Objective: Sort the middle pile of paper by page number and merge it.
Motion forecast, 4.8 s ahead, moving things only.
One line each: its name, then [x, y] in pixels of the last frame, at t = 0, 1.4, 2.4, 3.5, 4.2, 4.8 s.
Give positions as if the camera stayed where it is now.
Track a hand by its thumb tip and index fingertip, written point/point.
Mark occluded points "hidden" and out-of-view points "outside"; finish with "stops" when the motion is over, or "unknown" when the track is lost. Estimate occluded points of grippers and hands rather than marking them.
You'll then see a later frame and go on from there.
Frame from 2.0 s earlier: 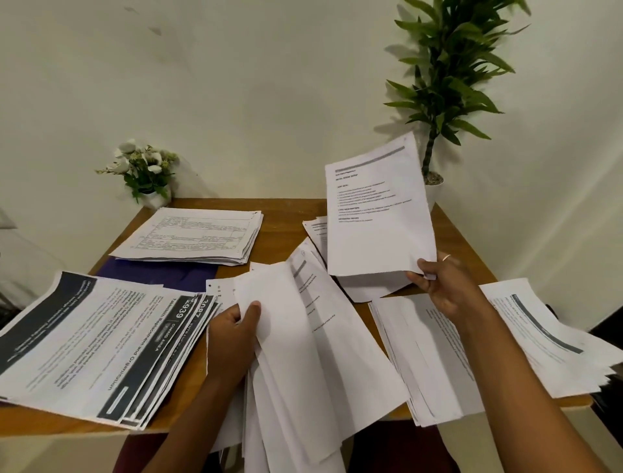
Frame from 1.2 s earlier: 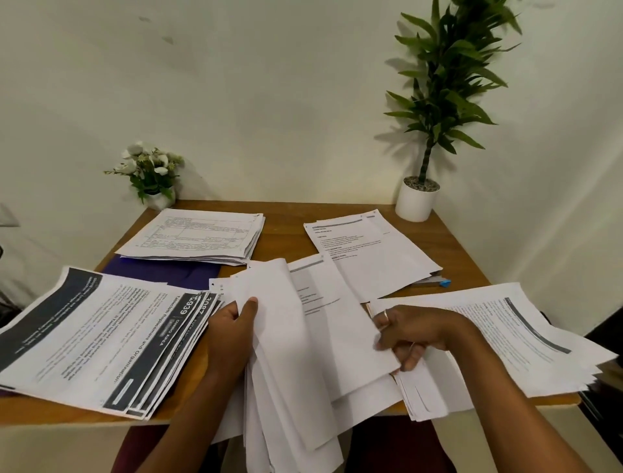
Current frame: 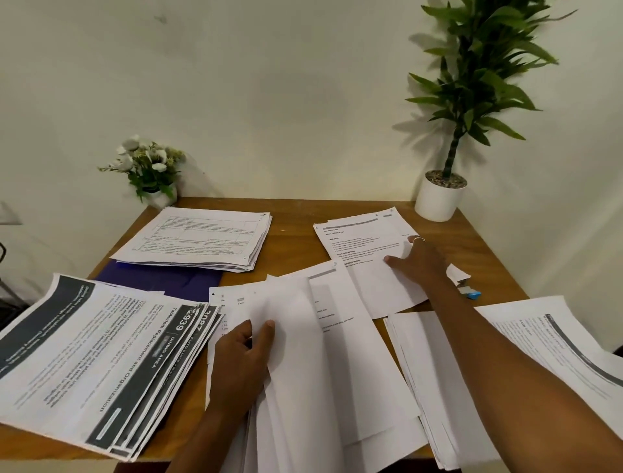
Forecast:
bundle of printed pages: [302, 380] [303, 395] [301, 392] [309, 380] [316, 379] [332, 375]
printed sheet with gray header: [380, 258] [436, 196] [373, 360] [371, 341] [381, 390] hidden
left hand: [268, 321]/[273, 341] [262, 320]/[256, 351] [270, 321]/[263, 352] [273, 322]/[265, 348] [238, 309]/[259, 314] [277, 330]/[275, 308]
right hand: [383, 257]/[411, 240] [471, 201]/[473, 196] [372, 312]/[402, 318] [347, 279]/[362, 267] [356, 306]/[358, 288] [346, 294]/[360, 282]

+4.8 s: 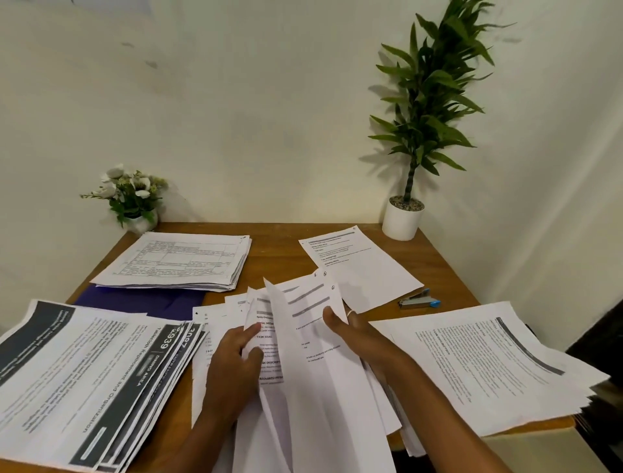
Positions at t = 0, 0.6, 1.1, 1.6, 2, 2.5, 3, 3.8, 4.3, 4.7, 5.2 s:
bundle of printed pages: [311, 380] [315, 389] [309, 380] [318, 388] [314, 384] [306, 379] [287, 366] [257, 403] [268, 406] [267, 396] [276, 401]
printed sheet with gray header: [360, 266] [360, 266] [360, 266] [349, 266] [351, 252] [367, 223] [309, 269] hidden hidden hidden hidden
printed sheet with gray header: hidden hidden hidden hidden hidden hidden hidden [345, 383] [346, 375] [354, 308] [373, 302]
left hand: [260, 342]/[257, 323] [283, 354]/[265, 322] [252, 339]/[252, 331] [258, 344]/[261, 341] [258, 345]/[259, 340] [255, 328]/[256, 327] [229, 315]/[228, 310] [213, 337]/[208, 331] [213, 349]/[204, 342] [212, 340]/[203, 335] [221, 349]/[209, 345]
right hand: [322, 303]/[334, 295] [322, 335]/[329, 317] [324, 340]/[316, 317] [361, 268]/[387, 262] [366, 261]/[384, 250] [390, 235]/[397, 230] [328, 312]/[325, 298] [292, 326]/[294, 325] [330, 308]/[342, 287] [368, 283]/[380, 266] [392, 290]/[390, 260]

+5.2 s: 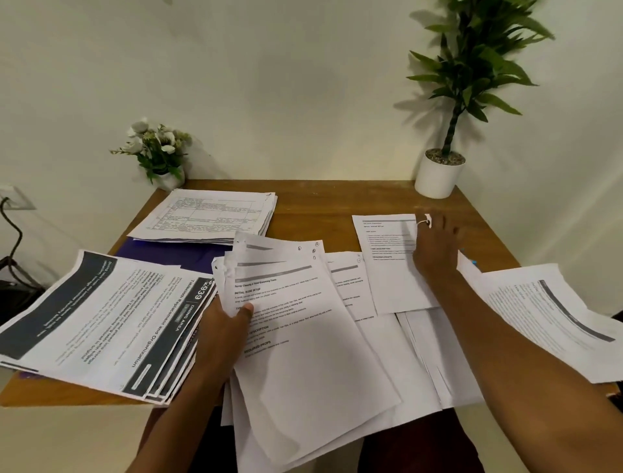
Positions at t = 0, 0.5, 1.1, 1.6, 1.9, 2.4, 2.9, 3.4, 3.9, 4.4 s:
printed sheet with gray header: [404, 261] [465, 261] stops
printed sheet with gray header: [375, 336] [375, 336] [379, 334] [380, 325] [387, 280] [410, 273] [418, 230] stops
printed sheet with gray header: hidden hidden hidden hidden [365, 327] [365, 327] [365, 327] [366, 320] [374, 303] [417, 280]
right hand: [425, 249]/[424, 218] [349, 265]/[352, 241] [342, 285]/[356, 250] [359, 276]/[365, 252] [408, 223]/[411, 219] [423, 243]/[429, 222] [342, 277]/[349, 243] [351, 263]/[355, 240] [363, 261]/[368, 255] [433, 245]/[439, 241]

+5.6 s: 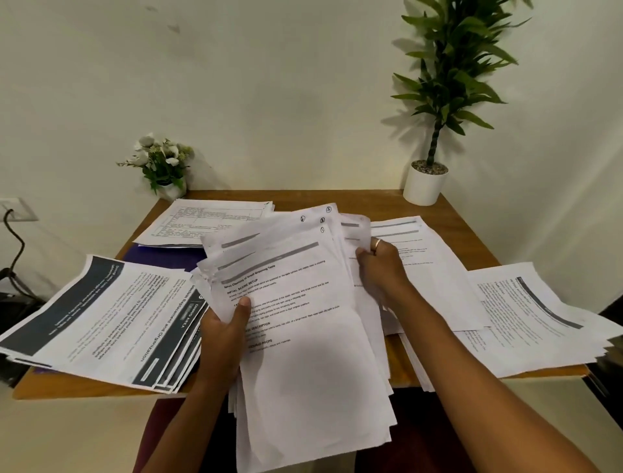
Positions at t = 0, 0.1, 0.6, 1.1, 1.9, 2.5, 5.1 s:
left hand: [245, 300]/[236, 286] [242, 300]/[234, 284] [253, 299]/[243, 284] [251, 304]/[235, 287] [248, 299]/[230, 288] [246, 301]/[231, 290] [241, 300]/[237, 304]
right hand: [359, 247]/[352, 240] [362, 244]/[356, 237] [320, 278]/[317, 279] [329, 281]/[313, 303] [337, 265]/[331, 262] [339, 254]/[336, 241] [338, 249]/[340, 239]

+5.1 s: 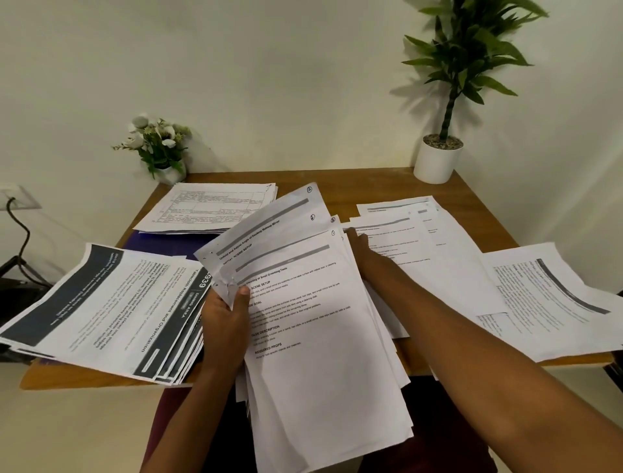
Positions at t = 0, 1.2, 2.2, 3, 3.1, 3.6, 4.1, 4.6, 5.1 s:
printed sheet with gray header: [448, 256] [448, 256] [448, 256] [448, 256] [448, 256] [448, 256] [448, 256] [414, 263] [403, 257]
printed sheet with gray header: [399, 263] [399, 263] [399, 263] [408, 270] [409, 267] [387, 265] hidden hidden hidden
left hand: [245, 287]/[241, 291] [240, 281]/[235, 274] [257, 265]/[256, 264] [266, 285]/[268, 280] [266, 286]/[267, 281] [252, 279]/[251, 275] [259, 284]/[245, 272] [262, 286]/[256, 275] [259, 286]/[258, 279]
right hand: [345, 233]/[347, 222] [336, 252]/[341, 254] [340, 262]/[335, 268] [415, 251]/[436, 229] [418, 244]/[433, 230] [374, 238]/[371, 235] [344, 271]/[343, 277] [416, 254]/[449, 238] [422, 243]/[429, 235]

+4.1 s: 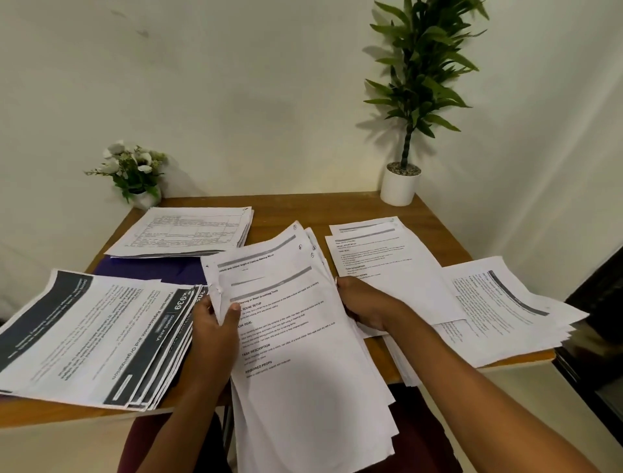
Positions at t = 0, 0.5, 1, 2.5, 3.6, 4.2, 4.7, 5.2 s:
bundle of printed pages: [302, 361] [302, 357] [304, 354] [306, 356] [300, 353] [285, 336] [287, 339] [293, 338]
printed sheet with gray header: hidden hidden hidden hidden hidden [384, 246] [384, 246] [357, 254]
printed sheet with gray header: [394, 276] [383, 278] [373, 272] [391, 265] [365, 212] [331, 272] [334, 277] [348, 297]
left hand: [237, 303]/[222, 292] [240, 305]/[233, 295] [237, 305]/[235, 298] [236, 306]/[233, 299] [227, 305]/[231, 303] [213, 305]/[214, 296] [216, 304]/[224, 298] [220, 303]/[229, 296]
right hand: [318, 287]/[318, 294] [385, 270]/[414, 254] [389, 259]/[396, 252] [417, 239]/[421, 241] [413, 202]/[410, 202] [363, 258]/[363, 260] [358, 260]/[355, 258] [373, 251]/[397, 243]

